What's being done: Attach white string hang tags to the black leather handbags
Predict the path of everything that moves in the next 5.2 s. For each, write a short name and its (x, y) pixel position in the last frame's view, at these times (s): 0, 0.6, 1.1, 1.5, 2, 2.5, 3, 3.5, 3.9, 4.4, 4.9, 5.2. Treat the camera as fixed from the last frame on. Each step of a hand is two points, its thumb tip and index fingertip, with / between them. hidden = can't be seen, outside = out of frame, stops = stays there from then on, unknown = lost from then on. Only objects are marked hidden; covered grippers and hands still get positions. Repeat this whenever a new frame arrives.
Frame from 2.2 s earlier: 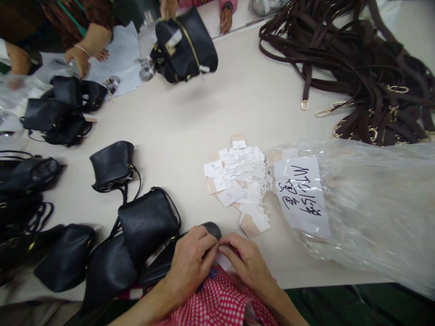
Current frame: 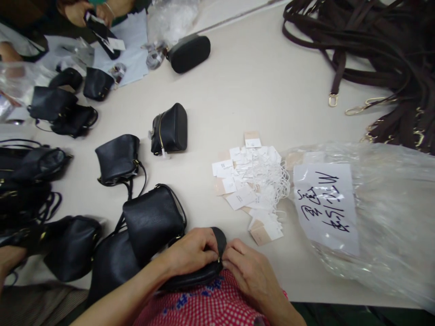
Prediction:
black leather handbag: (190, 268) (189, 269) (186, 268) (185, 262) (186, 264) (185, 259) (185, 256) (184, 256) (184, 257) (184, 250) (180, 249) (191, 249)
white string hang tag: hidden hidden hidden hidden (228, 264) (239, 275) (249, 272) (255, 269) (250, 265) (228, 227) (225, 249) (229, 251)
left hand: (211, 256)/(218, 263) (213, 254)/(217, 263) (211, 258)/(218, 267) (203, 257)/(224, 264) (207, 253)/(212, 262) (200, 249)/(214, 257) (225, 256)/(245, 236) (215, 227)/(218, 232) (207, 222)/(211, 227) (214, 242)/(229, 243) (222, 259)/(232, 222) (209, 262)/(217, 241)
right hand: (227, 259)/(224, 265) (227, 260)/(224, 266) (228, 260)/(222, 262) (227, 260)/(222, 262) (226, 255)/(219, 256) (227, 253)/(225, 254) (242, 249)/(240, 247) (255, 250)/(253, 243) (246, 254)/(241, 251) (242, 249)/(235, 254) (227, 232)/(225, 236) (228, 245)/(227, 254)

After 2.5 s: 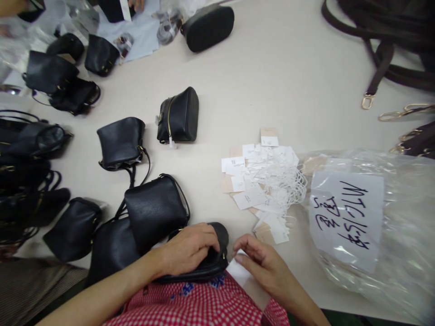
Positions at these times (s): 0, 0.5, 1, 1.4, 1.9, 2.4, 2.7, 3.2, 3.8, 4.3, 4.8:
black leather handbag: (190, 257) (191, 255) (189, 254) (189, 255) (190, 250) (188, 249) (197, 248) (194, 245) stops
white string hang tag: (247, 281) (260, 280) (267, 277) (260, 272) (239, 230) (236, 254) (236, 253) (242, 245) (236, 260) hidden hidden
left hand: (206, 248)/(221, 258) (234, 260)/(256, 241) (224, 227)/(227, 232) (215, 221)/(219, 227) (224, 245)/(240, 248) (232, 264)/(248, 228) (216, 264)/(226, 244) (208, 275)/(220, 268) (206, 271)/(219, 266) (209, 272)/(228, 269) (208, 278)/(232, 275)
right hand: (235, 256)/(233, 256) (254, 256)/(251, 253) (267, 257)/(265, 250) (256, 260)/(251, 255) (253, 254)/(245, 259) (238, 236)/(234, 238) (237, 247)/(234, 256) (234, 258)/(232, 266) (235, 260)/(231, 268) (232, 261)/(226, 268) (231, 264)/(230, 265)

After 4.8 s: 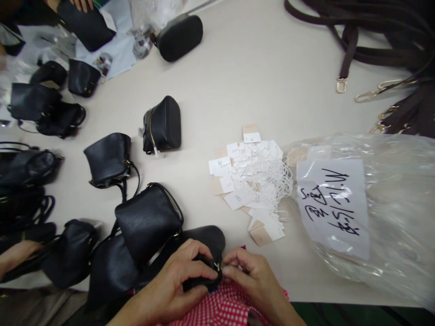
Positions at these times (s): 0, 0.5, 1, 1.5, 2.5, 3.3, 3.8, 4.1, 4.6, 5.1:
black leather handbag: (187, 254) (186, 255) (183, 256) (176, 268) (169, 280) stops
white string hang tag: hidden hidden (214, 258) (215, 271) (220, 303) (227, 317) (227, 290) (248, 311) (246, 318) (226, 300)
left hand: (199, 289)/(221, 283) (199, 288)/(217, 283) (209, 293)/(209, 250) (213, 310)/(205, 255) (213, 286)/(215, 274) (216, 295)/(217, 271) (215, 291)/(216, 270) (215, 291)/(219, 280) (219, 303)/(226, 298) (217, 296)/(221, 289)
right hand: (223, 270)/(223, 272) (218, 266)/(225, 266) (212, 248)/(210, 256) (200, 258)/(201, 265) (231, 271)/(225, 241) (243, 262)/(236, 255) (233, 280)/(224, 279) (241, 297)/(231, 267) (229, 290)/(225, 273) (234, 272)/(225, 264)

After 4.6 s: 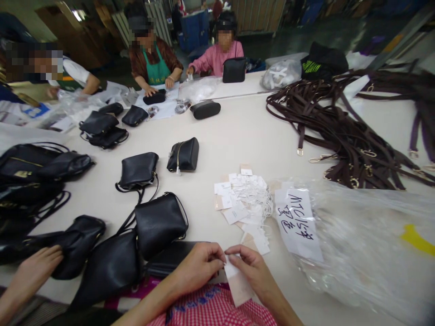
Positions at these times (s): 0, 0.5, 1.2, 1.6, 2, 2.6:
white string hang tag: (239, 281) (225, 266) (226, 263) (224, 267) stops
left hand: (220, 268)/(225, 268) (220, 262)/(222, 260) (223, 257)/(222, 256) (223, 260)/(223, 259) (222, 259)/(224, 261) (221, 261)/(223, 266)
right hand: (228, 257)/(225, 255) (232, 248)/(225, 248) (239, 242)/(228, 244) (227, 252)/(223, 253) (232, 253)/(232, 252) (229, 255)/(229, 257)

